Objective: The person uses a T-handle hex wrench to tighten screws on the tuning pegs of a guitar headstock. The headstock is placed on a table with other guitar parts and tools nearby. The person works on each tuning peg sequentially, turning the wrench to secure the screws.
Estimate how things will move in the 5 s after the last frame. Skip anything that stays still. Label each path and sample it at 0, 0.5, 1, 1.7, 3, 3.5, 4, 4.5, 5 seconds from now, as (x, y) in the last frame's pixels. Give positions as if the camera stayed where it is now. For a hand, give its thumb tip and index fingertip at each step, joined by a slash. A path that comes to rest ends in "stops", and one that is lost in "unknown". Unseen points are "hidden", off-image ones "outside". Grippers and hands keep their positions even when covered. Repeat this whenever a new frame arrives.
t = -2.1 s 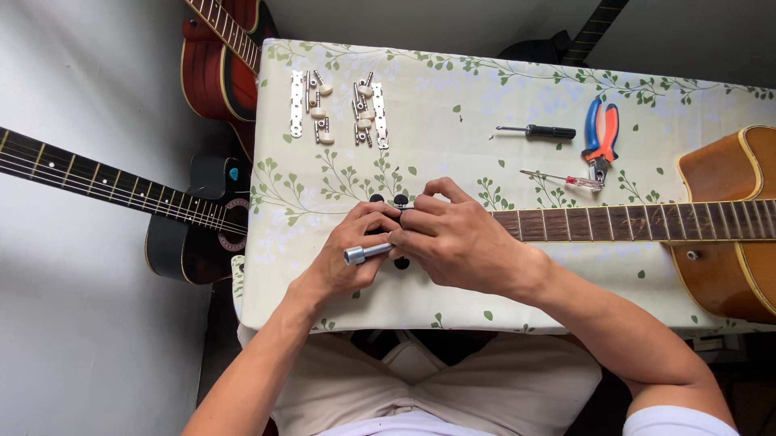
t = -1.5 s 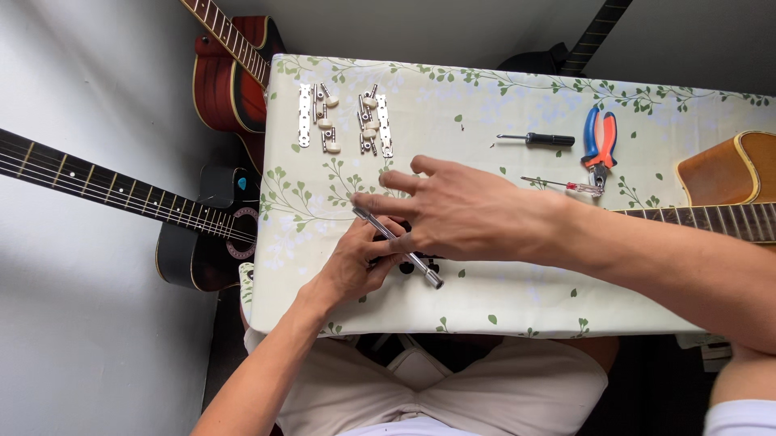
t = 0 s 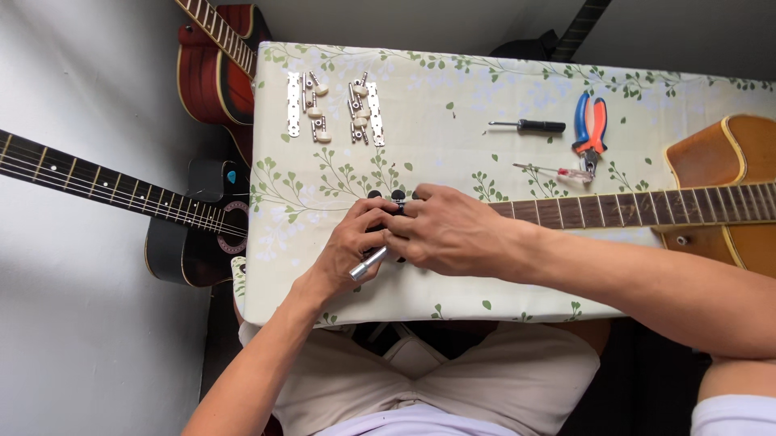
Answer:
silver Y-shaped socket wrench: (392, 246) (395, 237) (395, 242) (373, 243) (374, 235) stops
left hand: (395, 238)/(396, 249) (399, 237)/(403, 241) (394, 235)/(400, 245) (349, 204)/(388, 217) (379, 242)/(385, 234) (379, 239)/(389, 222) (381, 241)/(379, 241) (386, 243)/(379, 240) (382, 241)/(371, 240)
right hand: (398, 243)/(404, 241) (402, 230)/(407, 230) (393, 235)/(407, 234) (369, 246)/(375, 235) (377, 239)/(371, 235) (375, 235)/(379, 228) (373, 232)/(381, 231) (376, 240)/(388, 233) (375, 237)/(367, 226)

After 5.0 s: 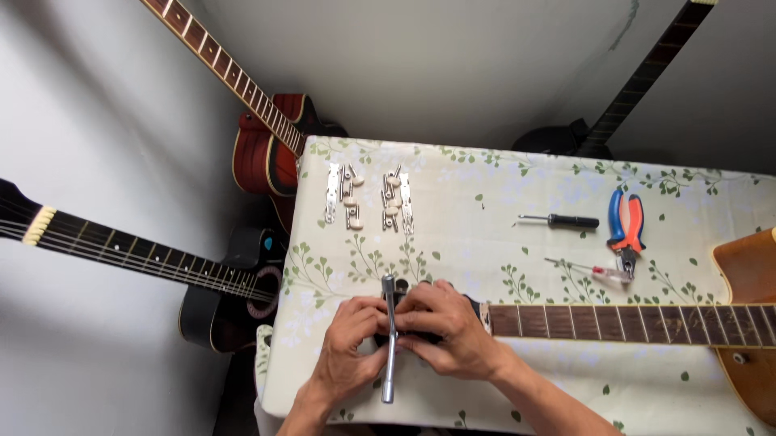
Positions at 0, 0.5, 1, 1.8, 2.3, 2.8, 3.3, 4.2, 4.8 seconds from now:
silver Y-shaped socket wrench: (393, 334) (394, 334) (400, 339) (395, 350) (388, 332) (387, 341) (391, 333) (391, 331) (389, 327)
left hand: (402, 338)/(391, 337) (407, 337)/(404, 336) (397, 333)/(406, 334) (392, 338)/(398, 348) (396, 337)/(395, 345) (395, 330)/(387, 342) (397, 334)/(405, 337) (406, 336)/(407, 340) (398, 335)/(403, 334)
right hand: (394, 338)/(387, 326) (397, 302)/(388, 275) (429, 321)/(429, 308) (394, 383)/(395, 382) (409, 328)/(415, 340) (392, 340)/(405, 338) (408, 337)/(412, 312) (393, 341)/(401, 335) (389, 339)/(395, 333)

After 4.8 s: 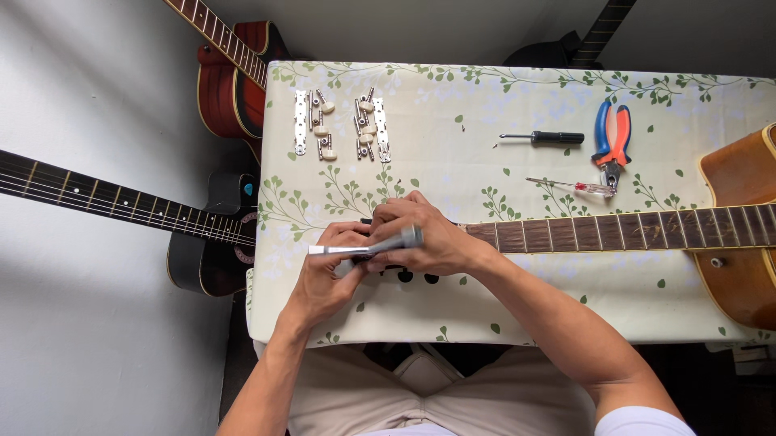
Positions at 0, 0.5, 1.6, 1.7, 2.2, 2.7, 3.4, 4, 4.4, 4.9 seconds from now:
silver Y-shaped socket wrench: (367, 251) (367, 256) (368, 255) (367, 256) (368, 256) (369, 253) (368, 256) (366, 261) (362, 259) (372, 271)
right hand: (367, 262)/(373, 256) (368, 266)/(379, 261) (364, 268)/(380, 251) (366, 262)/(379, 258) (366, 261)/(380, 262) (365, 261)/(374, 256) (375, 245)/(360, 255) (367, 268)/(378, 252) (365, 263)/(380, 253) (385, 268)/(374, 264)

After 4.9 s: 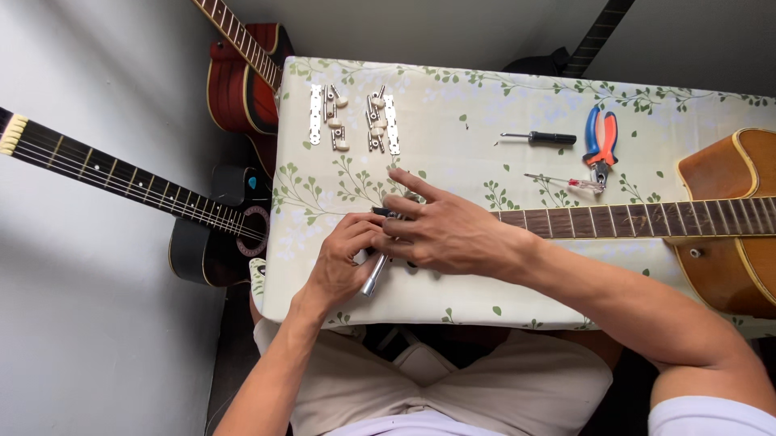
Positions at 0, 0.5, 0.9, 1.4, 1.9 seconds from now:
silver Y-shaped socket wrench: (388, 248) (381, 239) (440, 192) (517, 175) (523, 196)
left hand: (390, 246)/(391, 250) (388, 243)/(388, 251) (398, 253)/(396, 245) (406, 254)/(406, 248) (398, 203)/(381, 199)
right hand: (401, 246)/(390, 242) (391, 242)/(396, 237) (439, 193)/(434, 193) (511, 184)/(513, 179) (567, 199)/(569, 198)

